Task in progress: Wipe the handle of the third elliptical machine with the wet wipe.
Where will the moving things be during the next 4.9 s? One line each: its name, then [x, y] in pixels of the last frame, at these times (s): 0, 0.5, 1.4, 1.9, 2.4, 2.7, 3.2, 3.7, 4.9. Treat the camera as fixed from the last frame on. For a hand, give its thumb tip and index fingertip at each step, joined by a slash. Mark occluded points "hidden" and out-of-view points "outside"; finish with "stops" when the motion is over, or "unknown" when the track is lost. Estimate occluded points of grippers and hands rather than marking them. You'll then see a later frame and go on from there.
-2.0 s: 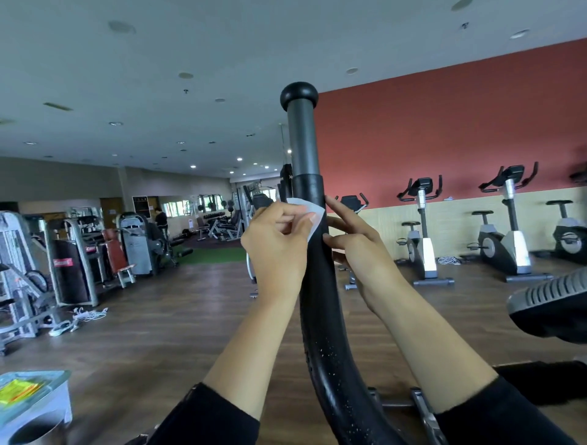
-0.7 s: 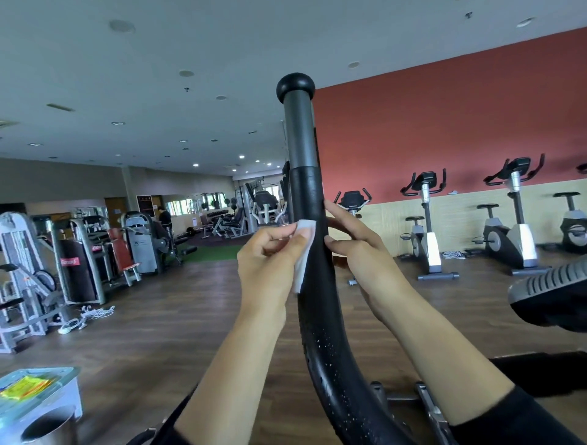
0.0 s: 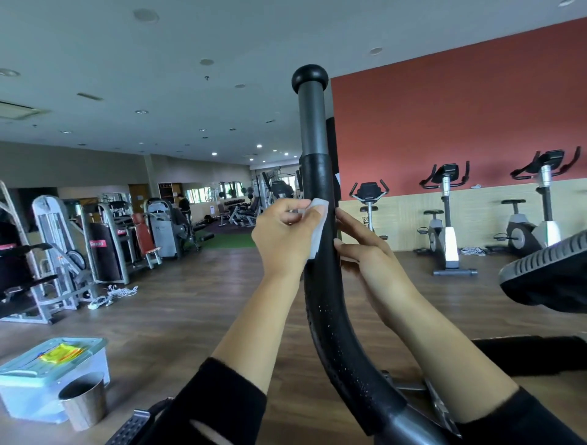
white wet wipe: [317, 222] [319, 233] [328, 307] [342, 355] [354, 380] [359, 393] [351, 394] [353, 426] [341, 405]
left hand: [320, 206]/[316, 199] [321, 223]/[316, 214] [324, 306]/[323, 289] [337, 353]/[330, 327] [357, 392]/[347, 362] [369, 404]/[353, 375] [358, 398]/[336, 369] [357, 422]/[338, 391] [331, 390]/[327, 362]
right hand: [334, 246]/[329, 209] [336, 264]/[331, 224] [354, 347]/[336, 287] [375, 383]/[348, 324] [391, 401]/[353, 341] [397, 406]/[359, 348] [389, 389]/[352, 342] [388, 394]/[353, 341] [344, 357]/[324, 307]

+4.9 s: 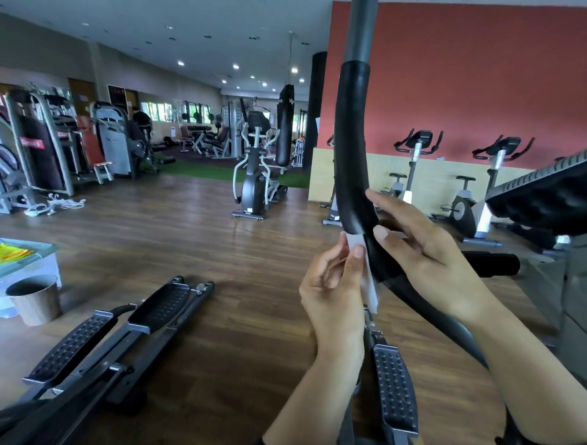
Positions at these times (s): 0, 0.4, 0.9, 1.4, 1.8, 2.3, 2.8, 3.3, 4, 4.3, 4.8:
white wet wipe: [363, 264] [351, 240] [338, 177] [342, 146] [346, 137] [347, 109] [347, 82] [346, 94] [337, 156] [338, 195] [291, 262]
left hand: [362, 251]/[352, 239] [347, 219]/[344, 213] [334, 160]/[339, 159] [339, 145]/[340, 147] [341, 141]/[343, 140] [343, 107]/[342, 104] [342, 80]/[351, 85] [345, 89]/[340, 84] [339, 153]/[336, 144] [337, 195]/[336, 189] [296, 257]/[293, 260]
right hand: [375, 230]/[365, 191] [366, 211]/[359, 173] [350, 176]/[353, 140] [349, 154]/[352, 127] [350, 138]/[347, 114] [356, 121]/[356, 80] [353, 123]/[353, 85] [354, 143]/[352, 120] [357, 197]/[359, 169] [357, 224]/[367, 194] [307, 295]/[312, 279]

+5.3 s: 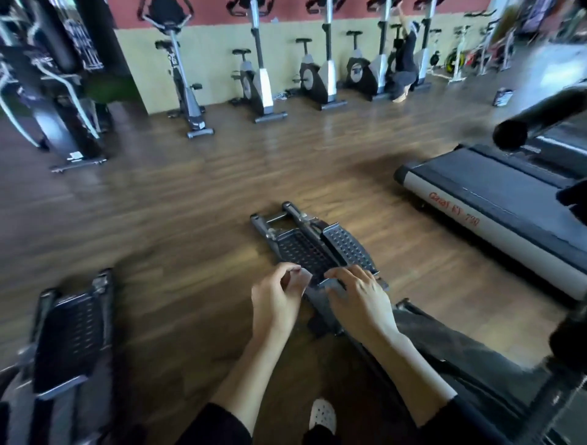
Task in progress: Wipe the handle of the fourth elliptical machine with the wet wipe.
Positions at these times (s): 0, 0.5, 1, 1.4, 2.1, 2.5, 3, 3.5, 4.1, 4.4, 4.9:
white wet wipe: [302, 277] [227, 222] [190, 164] [185, 123] [227, 85] [273, 79] [324, 81] [392, 91] [486, 111] [525, 126] outside
left hand: [310, 270]/[303, 270] [229, 218]/[228, 219] [192, 159]/[191, 162] [186, 121]/[186, 121] [228, 83]/[228, 84] [273, 79]/[273, 77] [326, 82]/[325, 78] [394, 90]/[394, 90] [485, 112]/[485, 111] [523, 128]/[525, 124] outside
right hand: [329, 283]/[325, 270] [250, 220]/[247, 219] [213, 163]/[211, 162] [205, 124]/[204, 124] [239, 89]/[240, 90] [277, 80]/[279, 85] [326, 89]/[328, 92] [390, 99]/[392, 103] [475, 117]/[478, 124] [509, 136]/[512, 141] outside

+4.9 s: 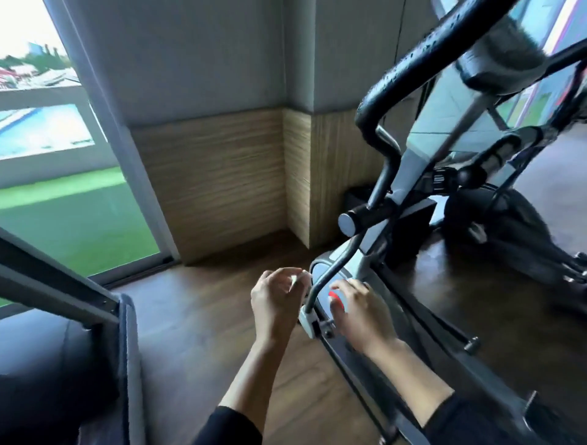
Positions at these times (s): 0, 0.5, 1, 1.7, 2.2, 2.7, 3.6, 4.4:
white wet wipe: [298, 280] [358, 91] outside outside outside outside outside outside
left hand: [308, 274]/[304, 274] [370, 89]/[365, 83] outside outside outside outside outside outside
right hand: [332, 296]/[332, 293] [433, 107]/[461, 91] outside outside outside outside outside outside

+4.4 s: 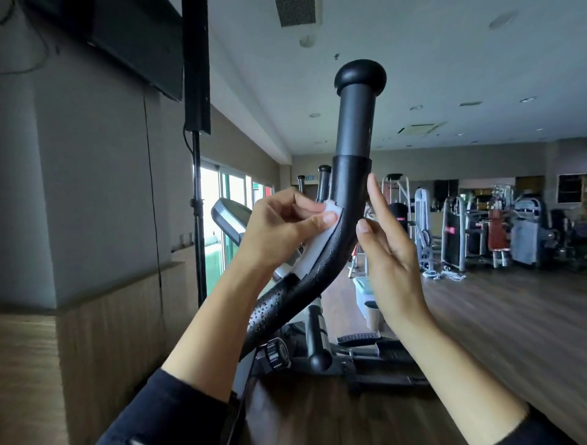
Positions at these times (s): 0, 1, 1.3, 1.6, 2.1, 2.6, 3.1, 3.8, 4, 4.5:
white wet wipe: [321, 235] [342, 189] [319, 257] [329, 234] [317, 272] [315, 292] [324, 298] [343, 204] [343, 232] [328, 259]
left hand: [335, 218]/[322, 215] [343, 187]/[329, 170] [321, 260]/[315, 239] [326, 238]/[322, 224] [332, 273]/[322, 255] [323, 290]/[316, 281] [326, 286]/[334, 283] [351, 209]/[328, 193] [353, 226]/[331, 210] [337, 260]/[318, 239]
right hand: [355, 223]/[369, 177] [354, 230]/[368, 183] [352, 233]/[368, 187] [351, 240]/[370, 192] [348, 242]/[378, 195] [344, 244]/[363, 193] [345, 243]/[362, 195] [340, 236]/[341, 192] [334, 239]/[339, 195] [339, 243]/[345, 200]

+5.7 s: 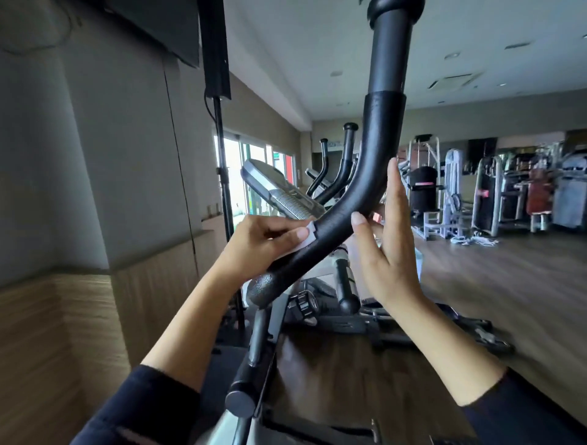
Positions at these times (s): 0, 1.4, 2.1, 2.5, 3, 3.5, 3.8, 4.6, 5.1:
white wet wipe: [305, 236] [281, 257] [291, 270] [304, 267] [289, 292] [273, 309] [309, 259] [297, 243] [284, 259]
left hand: [307, 232]/[312, 224] [279, 254]/[284, 241] [303, 269]/[288, 250] [316, 261]/[302, 253] [297, 278]/[291, 277] [280, 290]/[274, 294] [314, 263]/[301, 248] [291, 247]/[299, 228] [280, 264]/[284, 240]
right hand: [359, 212]/[393, 162] [334, 235]/[381, 189] [340, 235]/[383, 192] [345, 234]/[383, 184] [330, 239]/[370, 195] [332, 241]/[370, 198] [332, 241]/[372, 196] [320, 239]/[374, 204] [312, 247]/[360, 211]

